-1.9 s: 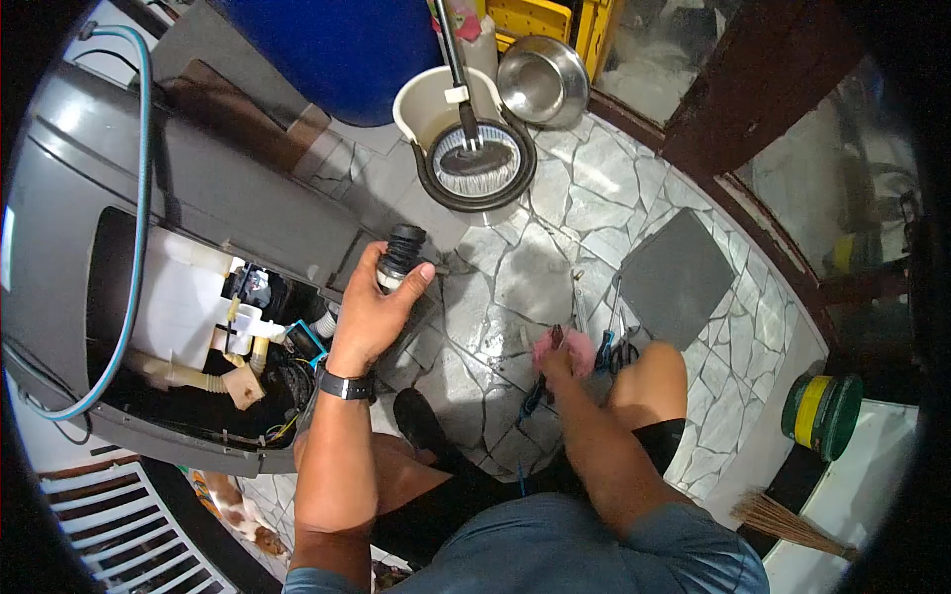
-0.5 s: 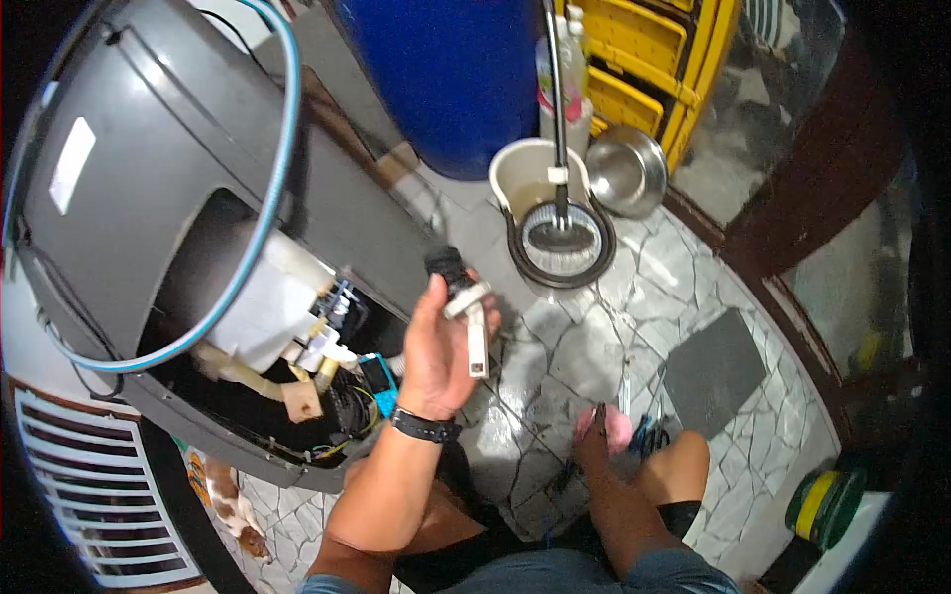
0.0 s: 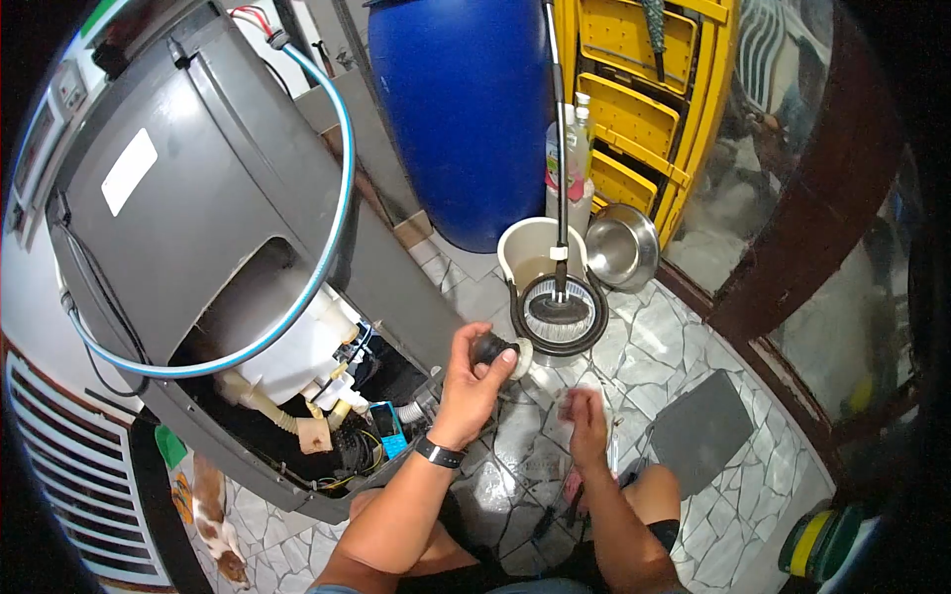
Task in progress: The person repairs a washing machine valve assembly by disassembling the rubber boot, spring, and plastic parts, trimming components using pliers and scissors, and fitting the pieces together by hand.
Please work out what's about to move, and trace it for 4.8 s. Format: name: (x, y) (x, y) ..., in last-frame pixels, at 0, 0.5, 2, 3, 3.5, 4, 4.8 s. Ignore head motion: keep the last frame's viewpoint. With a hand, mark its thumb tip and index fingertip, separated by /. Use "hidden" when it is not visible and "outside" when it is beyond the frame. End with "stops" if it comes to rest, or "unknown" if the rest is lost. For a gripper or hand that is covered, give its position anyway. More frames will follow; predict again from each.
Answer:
black ribbed rubber boot: (489, 349) (524, 390) (508, 406) (513, 406) (522, 398) (506, 391) (481, 379)
white valve stem with spring and cap: (519, 358) hidden (537, 413) (539, 415) (549, 407) (518, 398) (511, 378)
left hand: (503, 349)/(492, 334) (504, 355)/(507, 370) (509, 371)/(515, 391) (512, 363)/(514, 386) (520, 357)/(512, 377) (473, 344)/(478, 360) (518, 383)/(514, 361)
right hand: (573, 402)/(571, 392) (530, 415)/(545, 384) (522, 433)/(535, 396) (525, 432)/(537, 403) (535, 420)/(549, 405) (500, 409)/(514, 400) (510, 407)/(516, 367)

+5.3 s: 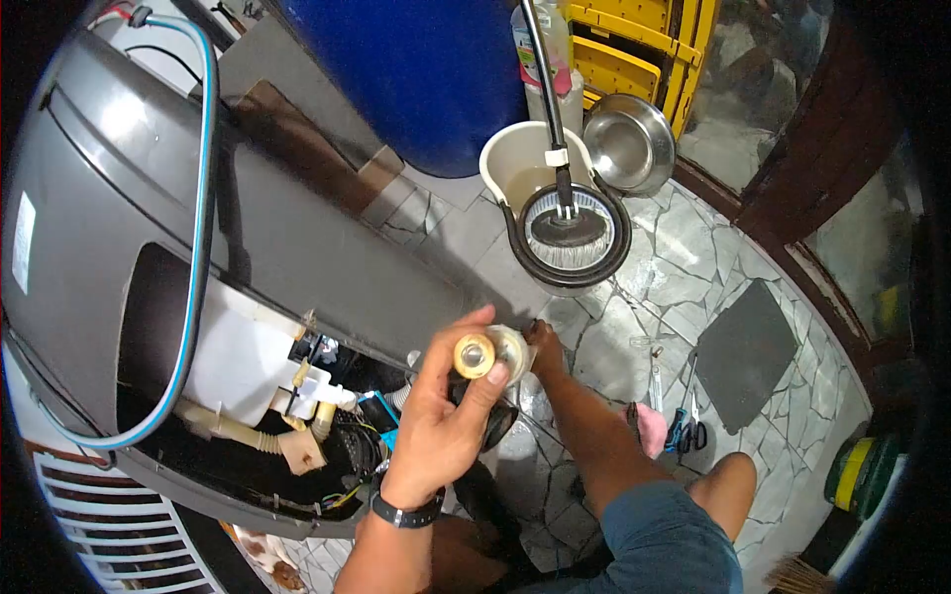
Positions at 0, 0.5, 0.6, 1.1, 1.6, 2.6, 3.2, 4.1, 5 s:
black ribbed rubber boot: (495, 420) (501, 399) (513, 405) (541, 445) (547, 446) (543, 441) (512, 402) hidden hidden
white valve stem with spring and cap: (495, 355) (523, 362) (534, 371) (557, 393) (565, 392) (578, 378) (518, 347) hidden hidden
small white plastic rod with yellow disc: hidden (572, 320) (599, 372) (602, 440) (607, 439) (588, 438) (564, 356) hidden hidden
left hand: (505, 366)/(493, 337) (537, 385)/(533, 345) (545, 392)/(548, 350) (578, 435)/(601, 377) (587, 434)/(610, 374) (606, 415)/(559, 384) (548, 374)/(518, 325) unknown
right hand: (523, 340)/(526, 326) (577, 338)/(586, 319) (607, 386)/(623, 356) (589, 454)/(628, 427) (589, 447)/(630, 418) (572, 450)/(649, 412) (557, 376)/(571, 326) unknown

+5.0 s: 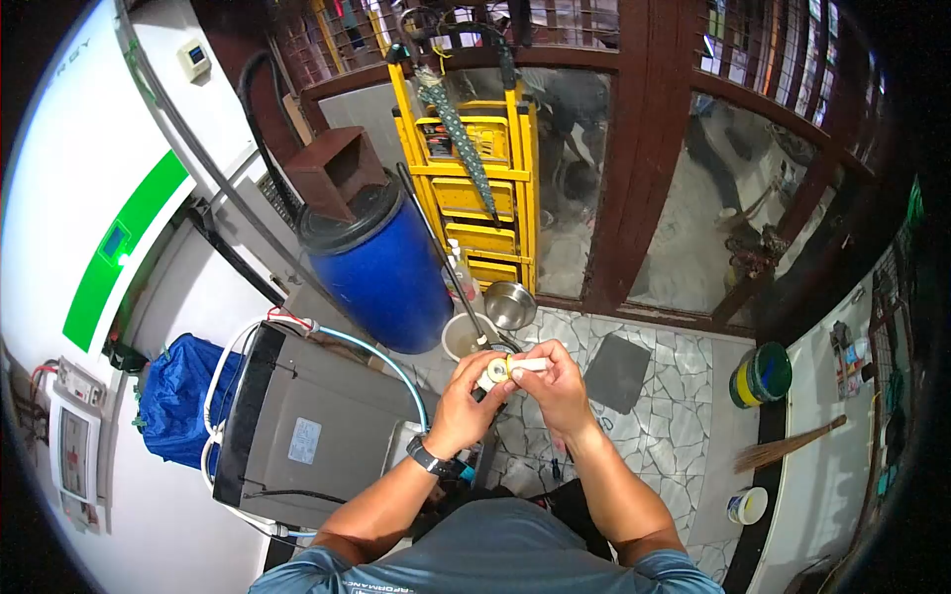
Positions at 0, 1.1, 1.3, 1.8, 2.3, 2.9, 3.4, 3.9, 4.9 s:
black ribbed rubber boot: (478, 394) (467, 379) (438, 379) (430, 406) (436, 420) (439, 411) (433, 418) (434, 404) (454, 410)
white valve stem with spring and cap: (492, 373) (474, 354) (443, 352) (432, 368) (444, 378) (460, 402) (459, 409) (461, 399) (474, 393)
small white plastic rod with yellow disc: (526, 364) (496, 357) (466, 354) (462, 362) (477, 372) (472, 379) (474, 386) (478, 381) (496, 374)
left hand: (513, 386)/(503, 359) (488, 373)/(487, 340) (458, 370)/(455, 337) (443, 378)/(443, 349) (442, 384)/(455, 362) (433, 379)/(455, 381) (432, 385)/(453, 388) (434, 378)/(455, 382) (454, 374)/(470, 364)
right hand: (519, 371)/(527, 357) (495, 367)/(503, 345) (465, 367)/(468, 348) (456, 374)/(460, 355) (471, 382)/(480, 361) (469, 387)/(474, 368) (470, 395)/(475, 376) (475, 390)/(480, 370) (491, 383)/(495, 365)

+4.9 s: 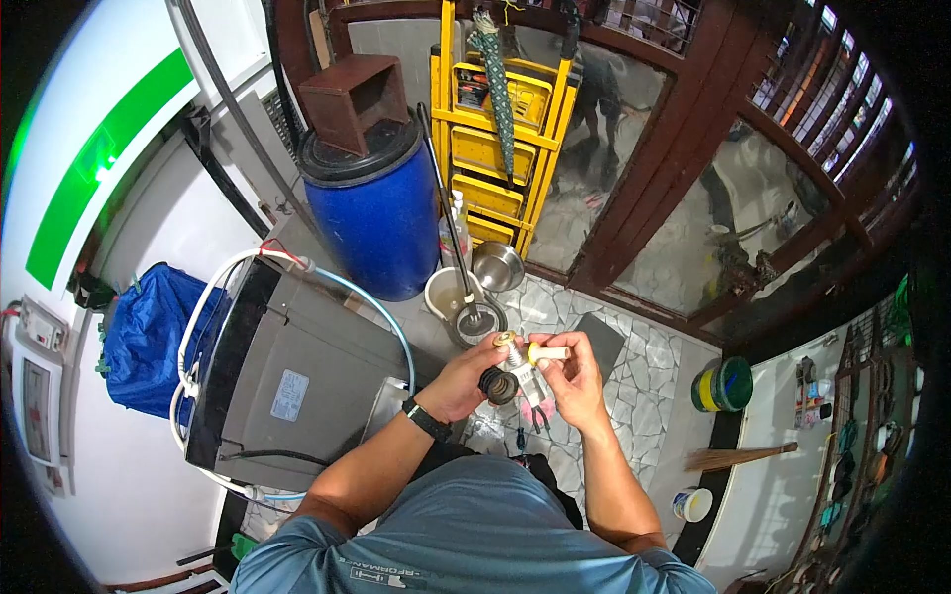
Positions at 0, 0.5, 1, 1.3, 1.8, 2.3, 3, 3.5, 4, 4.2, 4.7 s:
black ribbed rubber boot: (498, 386) (493, 383) (454, 381) (438, 378) (479, 390) (497, 391) (506, 395) (513, 394) stops
white valve stem with spring and cap: (522, 370) (519, 374) (477, 377) (455, 367) (491, 377) (500, 379) (513, 384) stops
small white plastic rod with yellow disc: (548, 353) (559, 356) hidden hidden hidden hidden hidden (531, 367) (522, 374) stops
left hand: (505, 348)/(518, 338) (500, 352)/(516, 345) (454, 352)/(470, 359) (432, 352)/(441, 357) (468, 372)/(477, 370) (487, 377)/(494, 373) (496, 379)/(507, 377) (511, 380)/(514, 373) stops
right hand: (541, 362)/(549, 344) (558, 361)/(564, 339) (543, 411)/(539, 407) (458, 496)/(461, 488) (515, 479)/(509, 479) (529, 396)/(530, 392) (526, 393)/(525, 389) (533, 371)/(534, 368) (525, 378)/(524, 372) stops

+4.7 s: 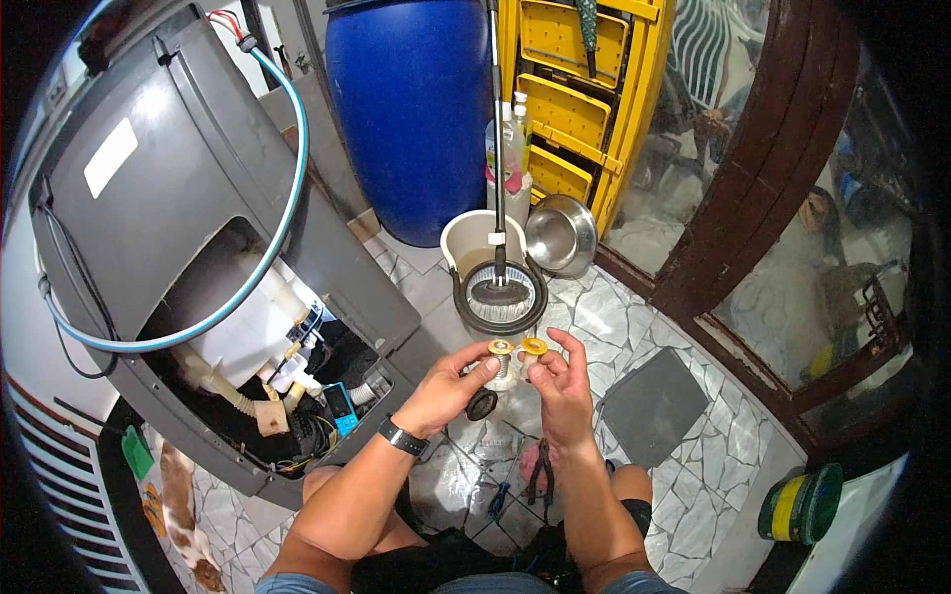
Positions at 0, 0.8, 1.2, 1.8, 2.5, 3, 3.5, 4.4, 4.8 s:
black ribbed rubber boot: (480, 402) (485, 406) (471, 404) (473, 407) (470, 400) (465, 411) (452, 395) (459, 384) (477, 392)
white valve stem with spring and cap: (502, 368) (508, 374) (495, 372) (492, 370) (497, 366) (495, 375) (495, 368) (480, 355) (495, 360)
small white plastic rod with yellow disc: (532, 352) (532, 354) (518, 351) (518, 351) (541, 351) (554, 354) (567, 356) hidden hidden
left hand: (500, 360)/(506, 349) (498, 363)/(513, 356) (477, 377)/(497, 351) (492, 359)/(502, 346) (462, 352)/(485, 339) (463, 361)/(482, 345) (439, 331)/(490, 341) (452, 331)/(476, 339) (481, 337)/(497, 336)
right hand: (535, 364)/(542, 335) (530, 373)/(538, 344) (518, 369)/(522, 338) (508, 363)/(514, 337) (499, 388)/(535, 331) (524, 393)/(523, 368) (554, 384)/(548, 340) (530, 431)/(530, 431) (503, 381)/(506, 328)

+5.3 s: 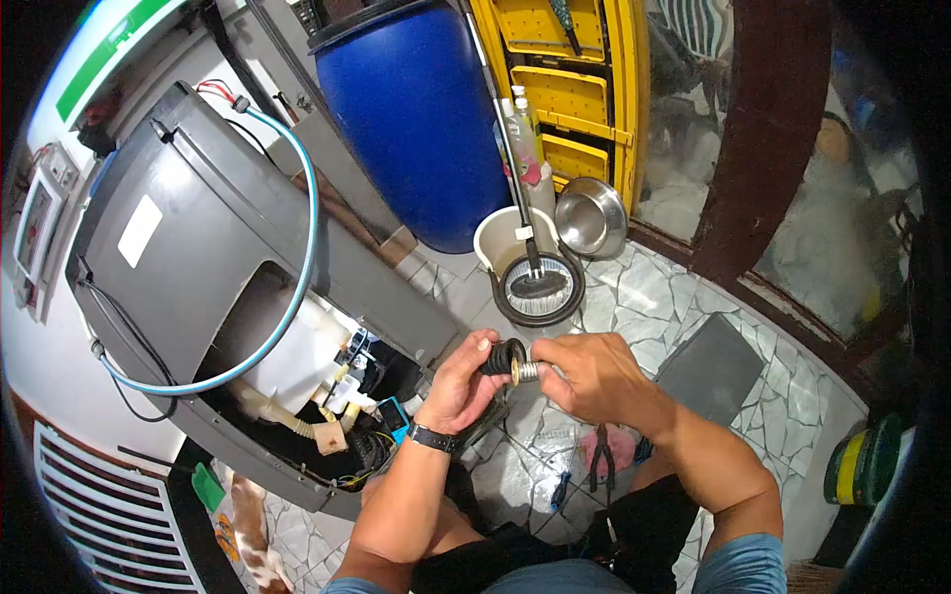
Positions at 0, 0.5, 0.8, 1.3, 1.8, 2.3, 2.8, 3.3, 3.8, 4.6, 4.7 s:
black ribbed rubber boot: (502, 358) (501, 379) (501, 379) (479, 362) (489, 381) (475, 362) (487, 380) (480, 361) (495, 373) stops
white valve stem with spring and cap: (529, 371) (516, 383) (510, 349) (493, 337) (512, 373) (483, 360) (491, 362) (499, 364) (507, 366) hidden hidden
left hand: (480, 338)/(496, 337) (480, 341)/(499, 359) (487, 350)/(490, 358) (461, 342)/(480, 352) (480, 348)/(500, 366) (461, 340)/(488, 373) (475, 353)/(490, 358) (468, 348)/(486, 351) (483, 346)/(503, 364) (486, 356)/(505, 359) (481, 351)/(499, 353)
right hand: (539, 381)/(543, 359) (526, 389)/(523, 361) (515, 382)/(510, 358) (486, 372)/(490, 352) (507, 388)/(505, 360) (485, 373)/(493, 352) (495, 382)/(496, 357) (487, 373)/(492, 353) (506, 374)/(489, 337) (502, 386)/(504, 357) (500, 380)/(505, 350)

